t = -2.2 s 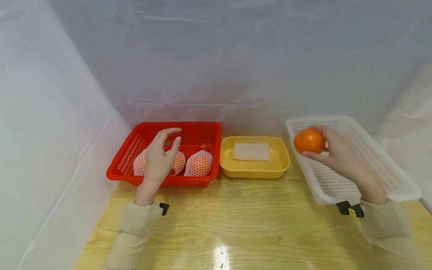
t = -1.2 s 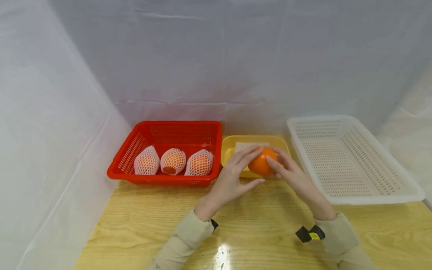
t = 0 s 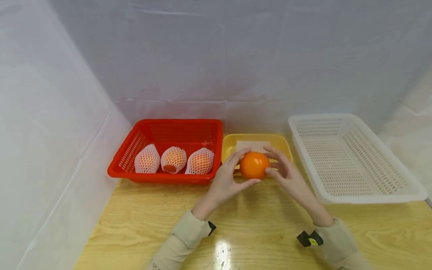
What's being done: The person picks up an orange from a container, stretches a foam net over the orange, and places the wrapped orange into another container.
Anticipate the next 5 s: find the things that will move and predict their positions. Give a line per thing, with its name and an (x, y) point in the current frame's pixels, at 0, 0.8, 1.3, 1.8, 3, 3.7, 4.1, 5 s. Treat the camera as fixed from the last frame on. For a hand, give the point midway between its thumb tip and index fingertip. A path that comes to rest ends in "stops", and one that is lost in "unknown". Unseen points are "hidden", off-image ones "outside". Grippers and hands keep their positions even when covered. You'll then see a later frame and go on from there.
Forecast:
orange: (254, 167) (253, 190) (249, 194) (247, 194) (250, 196) stops
white foam net sleeve: (253, 148) (253, 148) (253, 148) (253, 148) (252, 149) (252, 142) (251, 137) (266, 142)
left hand: (249, 165) (248, 185) (245, 188) (243, 186) (244, 187) (243, 187) (244, 187) (241, 163)
right hand: (257, 158) (247, 188) (245, 191) (244, 189) (255, 151) (257, 145) (257, 144) (256, 156)

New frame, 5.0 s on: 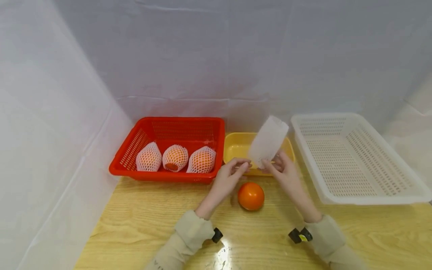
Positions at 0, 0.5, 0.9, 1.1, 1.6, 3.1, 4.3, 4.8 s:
white foam net sleeve: (268, 141) (268, 149) (259, 154) (252, 156) (255, 177) (254, 169) (251, 193) (252, 195)
left hand: (242, 162) (239, 160) (232, 155) (229, 155) (240, 162) (240, 163) (235, 178) (236, 180)
right hand: (258, 155) (253, 164) (248, 168) (246, 169) (247, 170) (253, 164) (258, 182) (256, 181)

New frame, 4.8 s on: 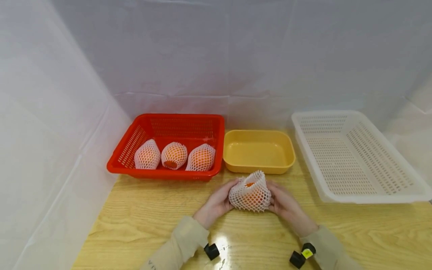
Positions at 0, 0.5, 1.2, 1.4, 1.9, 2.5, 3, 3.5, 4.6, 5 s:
orange: (252, 194) (252, 194) (249, 184) (249, 184) (249, 185) (249, 179) (247, 179) (247, 181) (243, 174) (245, 172)
white foam net sleeve: (251, 193) (251, 193) (249, 185) (250, 185) (250, 186) (249, 181) (248, 181) (248, 182) (245, 177) (246, 174)
left hand: (235, 178) (236, 177) (235, 167) (236, 167) (239, 165) (238, 163) (237, 164) (239, 165) (231, 161) (233, 160)
right hand: (255, 179) (254, 181) (253, 175) (252, 180) (249, 177) (254, 169) (253, 172) (258, 170) (252, 173) (255, 165)

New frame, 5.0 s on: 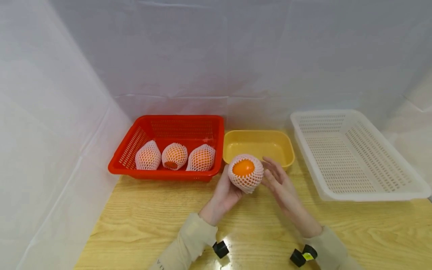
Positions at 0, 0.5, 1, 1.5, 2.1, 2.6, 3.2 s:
orange: (245, 172) (261, 173) (264, 174) (262, 173) (231, 156) (167, 139) hidden
white foam net sleeve: (246, 174) (259, 175) (263, 175) (262, 174) (232, 157) (168, 139) hidden
left hand: (233, 160) (238, 160) (253, 164) (257, 171) (228, 154) (168, 137) unknown

